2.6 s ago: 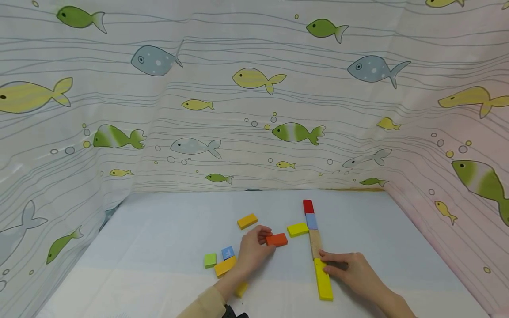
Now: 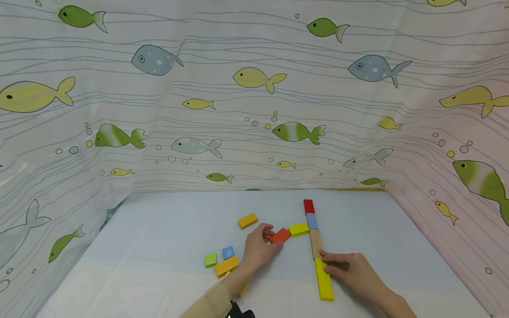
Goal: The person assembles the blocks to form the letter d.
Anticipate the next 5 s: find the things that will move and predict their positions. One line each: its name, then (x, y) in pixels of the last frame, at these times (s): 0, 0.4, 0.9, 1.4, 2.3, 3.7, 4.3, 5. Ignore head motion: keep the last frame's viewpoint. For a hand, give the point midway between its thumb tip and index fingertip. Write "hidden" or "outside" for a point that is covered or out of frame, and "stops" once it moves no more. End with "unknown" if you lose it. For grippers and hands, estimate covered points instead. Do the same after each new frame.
orange rectangular block: (247, 221) (247, 221) (247, 221) (247, 221) (248, 220) (256, 237) (261, 247) (265, 254)
left hand: (274, 237) (261, 231) (240, 221) (235, 221) (239, 221) (249, 239) (254, 251) (260, 257)

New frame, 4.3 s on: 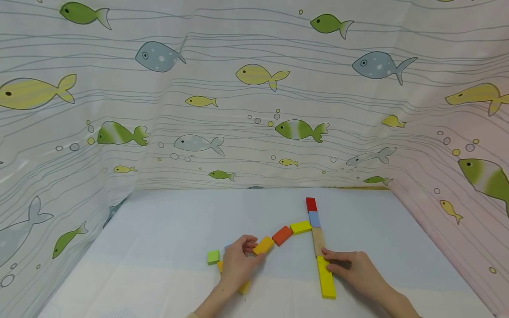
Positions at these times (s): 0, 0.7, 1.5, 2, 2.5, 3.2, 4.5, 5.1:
orange rectangular block: (263, 246) (267, 252) (268, 252) stops
left hand: (256, 250) (262, 255) (262, 256) (263, 256) (265, 255) (267, 256) (219, 264) (218, 264)

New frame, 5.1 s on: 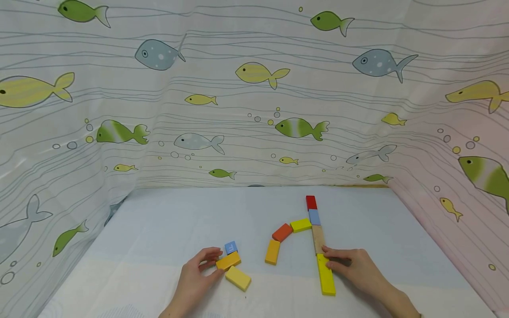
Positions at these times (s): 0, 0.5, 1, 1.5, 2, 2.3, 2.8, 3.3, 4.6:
orange rectangular block: (228, 261) (228, 262) (228, 262) (226, 262) (230, 265) (238, 269) (250, 271) (269, 279) (274, 276)
left hand: (218, 262) (218, 265) (218, 265) (217, 264) (219, 264) (227, 267) (241, 269) (260, 275) (260, 269)

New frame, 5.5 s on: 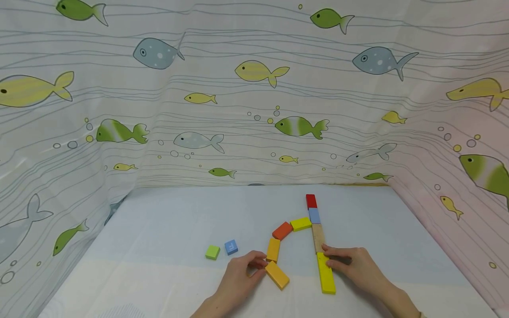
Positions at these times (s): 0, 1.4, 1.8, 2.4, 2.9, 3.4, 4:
left hand: (262, 267) (223, 267) (225, 270) (232, 274) (236, 277) (238, 276) (247, 278)

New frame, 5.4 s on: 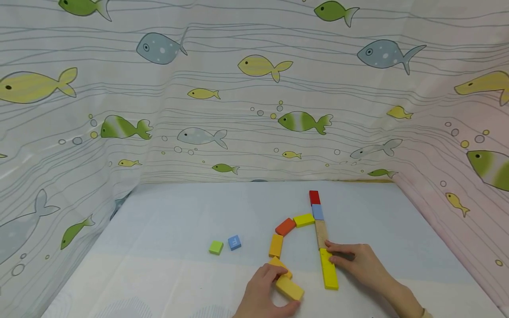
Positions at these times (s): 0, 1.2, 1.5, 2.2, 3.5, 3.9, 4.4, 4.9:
pale yellow rectangular block: (289, 288) (301, 291) (299, 289) (298, 286) stops
left hand: (292, 288) (304, 293) (303, 290) (296, 280) (283, 273) (248, 254) (231, 245) (233, 241)

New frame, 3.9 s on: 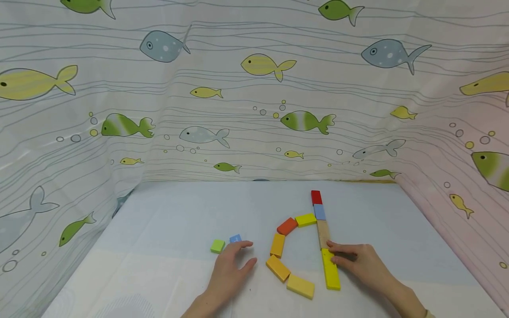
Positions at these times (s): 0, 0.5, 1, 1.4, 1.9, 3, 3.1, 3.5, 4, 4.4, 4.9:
small blue square block: (235, 239) (234, 240) (236, 240) (238, 242) (249, 246) (288, 257) (291, 260) (301, 266) (310, 281) (316, 285) (321, 291)
left hand: (250, 254) (232, 244) (235, 241) (238, 241) (248, 246) (290, 258) (292, 261) (301, 268) (311, 280) (317, 284) (321, 293)

